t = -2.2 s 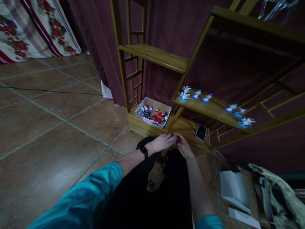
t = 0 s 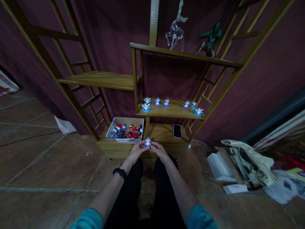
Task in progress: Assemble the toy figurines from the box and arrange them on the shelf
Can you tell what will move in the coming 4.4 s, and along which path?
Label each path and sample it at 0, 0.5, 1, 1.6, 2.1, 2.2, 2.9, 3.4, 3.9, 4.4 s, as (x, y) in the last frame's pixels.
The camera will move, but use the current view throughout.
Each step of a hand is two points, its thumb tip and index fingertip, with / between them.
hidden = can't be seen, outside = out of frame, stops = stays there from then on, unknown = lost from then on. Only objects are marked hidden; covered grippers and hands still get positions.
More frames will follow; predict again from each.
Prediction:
white and purple figurine with round base: (148, 142) (149, 142) (149, 143) (149, 143) (151, 143) (152, 144) (187, 112) (190, 110) stops
right hand: (151, 146)/(150, 143) (151, 147)/(149, 144) (150, 148)/(149, 144) (151, 147)/(151, 144) (151, 146)/(152, 141) (151, 146)/(152, 141) (187, 111)/(189, 107) (190, 111)/(190, 108) (194, 108)/(194, 104) (190, 110)/(191, 106)

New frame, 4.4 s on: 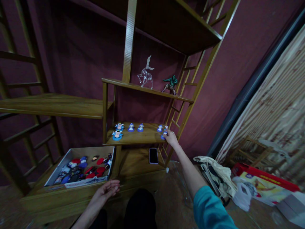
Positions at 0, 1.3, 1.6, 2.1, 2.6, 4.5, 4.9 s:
round purple figurine base: (83, 160) (83, 160) (83, 160) (83, 160) (83, 160) (76, 160) (65, 162)
left hand: (118, 186)/(119, 183) (115, 186)/(117, 183) (114, 186)/(116, 182) (113, 187)/(114, 183) (100, 186)/(100, 184) (62, 162)/(59, 160) (71, 162)/(66, 159)
right hand: (164, 135)/(164, 131) (163, 136)/(163, 131) (173, 132)/(169, 128) (170, 133)/(167, 129) (135, 171)/(132, 168) (82, 162)/(83, 160) (80, 162)/(73, 161)

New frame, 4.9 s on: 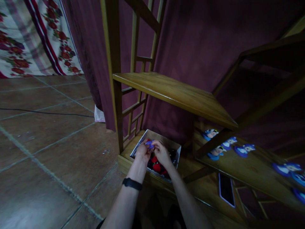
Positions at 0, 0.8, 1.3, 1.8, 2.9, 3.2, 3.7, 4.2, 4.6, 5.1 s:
round purple figurine base: (149, 144) (143, 139) (155, 148) (174, 205) outside outside outside outside outside outside
small white and purple figurine: hidden (154, 143) (169, 172) (190, 210) (194, 214) (194, 214) (194, 217) (195, 220) (195, 222) (195, 219)
left hand: (151, 145)/(149, 140) (142, 140)/(142, 135) (155, 151)/(153, 143) (166, 193)/(168, 186) (185, 211)/(185, 207) (185, 212)/(185, 206) (186, 215)/(185, 208) (188, 217)/(187, 211) (189, 219)/(188, 213) (190, 221)/(189, 214)
right hand: (157, 149)/(153, 145) (153, 145)/(153, 142) (171, 168)/(169, 165) (194, 209)/(190, 201) (196, 219)/(194, 205) (194, 219)/(192, 205) (193, 224)/(192, 210) (195, 228)/(194, 216) (195, 227)/(193, 214) (193, 222)/(191, 209)

